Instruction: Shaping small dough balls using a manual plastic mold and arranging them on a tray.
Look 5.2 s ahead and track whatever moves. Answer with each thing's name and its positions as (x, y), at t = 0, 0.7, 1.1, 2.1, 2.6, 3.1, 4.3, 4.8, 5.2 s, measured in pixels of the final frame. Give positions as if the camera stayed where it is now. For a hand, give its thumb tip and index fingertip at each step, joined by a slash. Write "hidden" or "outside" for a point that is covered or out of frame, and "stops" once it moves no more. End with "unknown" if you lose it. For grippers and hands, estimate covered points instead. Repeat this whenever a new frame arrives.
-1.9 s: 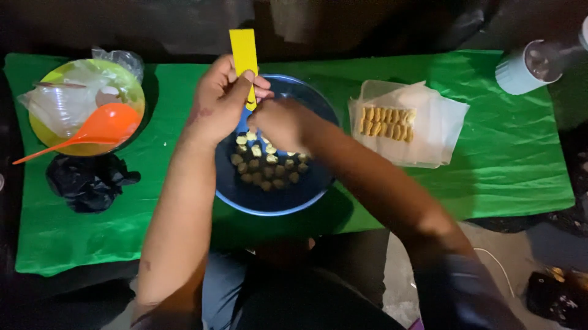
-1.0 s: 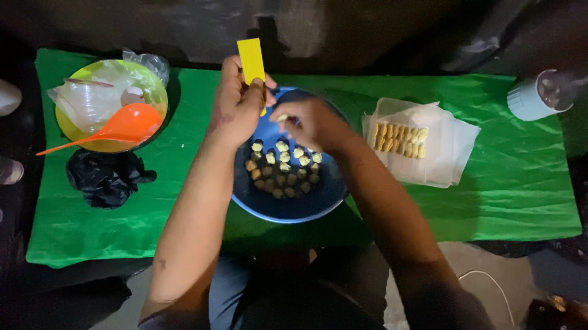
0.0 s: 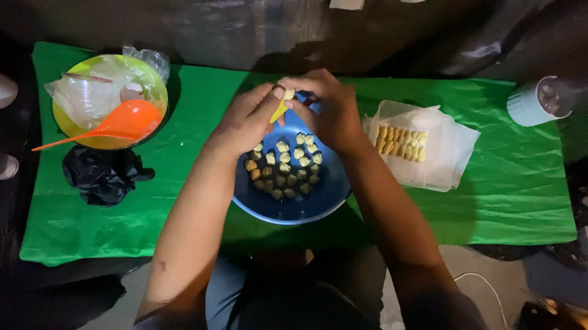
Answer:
yellow plastic mold paddle: (279, 110) (283, 101) (286, 103) (286, 108) (289, 112) (286, 114) (273, 98) stops
small pale dough ball: (288, 93) (290, 91) (290, 94) (292, 104) (292, 107) (294, 102) (288, 91) stops
left hand: (278, 89)/(286, 105) (283, 85)/(282, 108) (284, 92)/(283, 115) (287, 106)/(291, 117) (286, 98)/(288, 121) (286, 98)/(286, 123) (285, 103)/(287, 121) (290, 98)/(284, 119) (292, 100)/(282, 120)
right hand: (284, 98)/(286, 79) (292, 96)/(291, 79) (297, 93)/(294, 83) (294, 96)/(290, 91) (293, 94)/(289, 93) (298, 88)/(294, 88) (300, 90)/(291, 76) (298, 94)/(292, 86) (296, 97)/(289, 87)

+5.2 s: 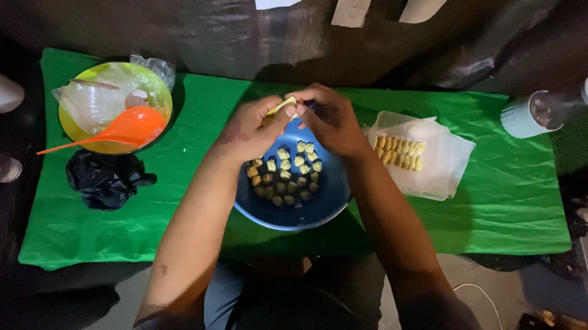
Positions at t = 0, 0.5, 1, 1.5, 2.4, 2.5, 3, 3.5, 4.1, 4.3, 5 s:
yellow plastic mold paddle: (277, 108) (283, 113) (281, 112) (282, 110) (290, 119) (291, 120) (294, 119) (293, 118) (282, 108) stops
small pale dough ball: (289, 101) (296, 111) (295, 107) (296, 106) (298, 109) (298, 110) (300, 108) (298, 108) (290, 101) stops
right hand: (298, 106)/(291, 97) (300, 101)/(294, 103) (304, 96)/(297, 107) (305, 96)/(296, 103) (302, 96)/(299, 102) (302, 97)/(298, 103) (306, 96)/(300, 100) (308, 94)/(303, 95) (303, 97)/(295, 89) (296, 101)/(292, 90) (300, 104)/(295, 90)

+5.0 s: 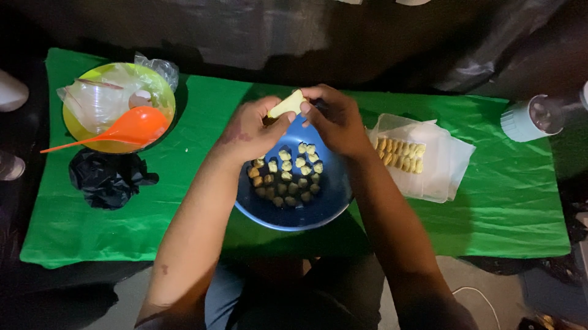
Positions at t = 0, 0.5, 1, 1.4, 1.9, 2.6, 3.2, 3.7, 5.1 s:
yellow plastic mold paddle: (282, 108) (285, 108) (284, 106) (284, 106) (288, 103) (281, 108) (294, 109) (296, 105) (294, 99)
small pale dough ball: (289, 104) (292, 104) (293, 101) (293, 101) (295, 99) (293, 99) (299, 104) (300, 102) (300, 95)
right hand: (302, 106)/(298, 92) (301, 102)/(297, 94) (303, 101)/(301, 96) (306, 99)/(303, 91) (311, 96)/(306, 91) (306, 99)/(303, 89) (320, 90)/(310, 96) (313, 95)/(313, 92) (295, 108)/(297, 90)

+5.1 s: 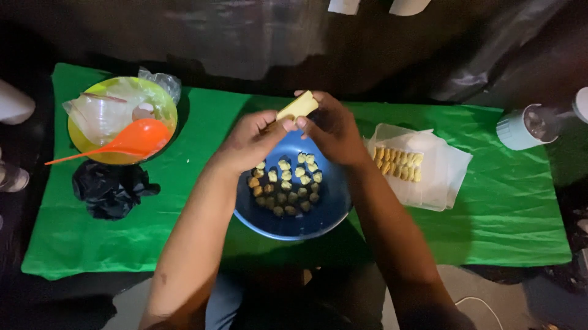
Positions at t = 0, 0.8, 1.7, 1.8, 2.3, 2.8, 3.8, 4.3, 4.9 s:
yellow plastic mold paddle: (293, 111) (294, 114) (296, 108) (296, 108) (290, 121) (294, 125) stops
left hand: (295, 119)/(275, 140) (292, 122)/(275, 145) (281, 125)/(285, 133) (280, 124)/(291, 132) (286, 137)/(299, 125) (291, 149)/(301, 130) (290, 149)/(305, 126) (290, 153)/(306, 131) (290, 152)/(307, 132)
right hand: (294, 119)/(296, 101) (317, 104)/(308, 99) (321, 103)/(312, 88) (321, 104)/(314, 87) (283, 142)/(294, 101) (294, 119)/(296, 98) (296, 122)/(306, 88) (311, 106)/(311, 86) (305, 111)/(311, 89)

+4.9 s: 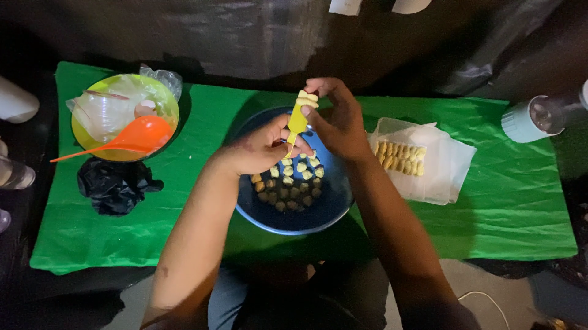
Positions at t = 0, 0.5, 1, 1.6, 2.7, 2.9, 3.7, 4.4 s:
yellow plastic mold paddle: (298, 120) (299, 115) (306, 115) (307, 107) (307, 110) (308, 110) (281, 82) (272, 77)
small pale dough ball: (308, 99) (310, 93) (321, 86) hidden (379, 179) (379, 180) hidden hidden
small pale dough ball: (303, 155) (303, 155) (303, 155) (303, 155) (303, 155) (303, 155) (299, 145) (295, 133)
left hand: (291, 146)/(308, 126) (292, 146)/(307, 124) (294, 147)/(310, 125) (295, 136)/(307, 122) (293, 138)/(308, 123) (293, 139)/(307, 123) (278, 101)/(282, 94) (272, 97)/(273, 86)
right hand: (306, 105)/(312, 82) (305, 108)/(316, 81) (336, 81)/(331, 78) (422, 149)/(424, 138) (375, 165)/(373, 161) (375, 169)/(373, 163) (307, 162)/(284, 156) (297, 147)/(284, 137)

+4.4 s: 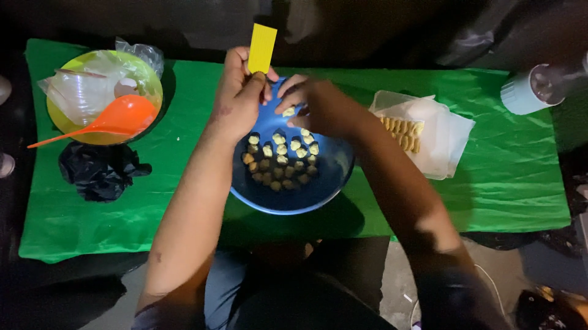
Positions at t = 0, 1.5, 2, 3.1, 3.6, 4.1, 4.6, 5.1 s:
yellow plastic mold paddle: (262, 50) (276, 83) (284, 95) (277, 96) (277, 92) (276, 98) (287, 102) (287, 104)
small pale dough ball: (288, 112) (284, 90) (286, 94) (290, 97) (284, 91) (285, 97) (290, 100) (291, 100)
left hand: (262, 73)/(263, 60) (284, 85)/(282, 105) (286, 87)/(282, 109) (289, 100)/(284, 107) (281, 98)/(280, 110) (288, 103)/(286, 110) (285, 98)/(286, 107) (285, 99)/(287, 110)
right hand: (291, 126)/(276, 116) (291, 87)/(294, 71) (290, 90)/(288, 84) (296, 86)/(290, 89) (289, 93)/(282, 83) (289, 93)/(286, 90) (290, 90)/(288, 91) (291, 86)/(289, 89)

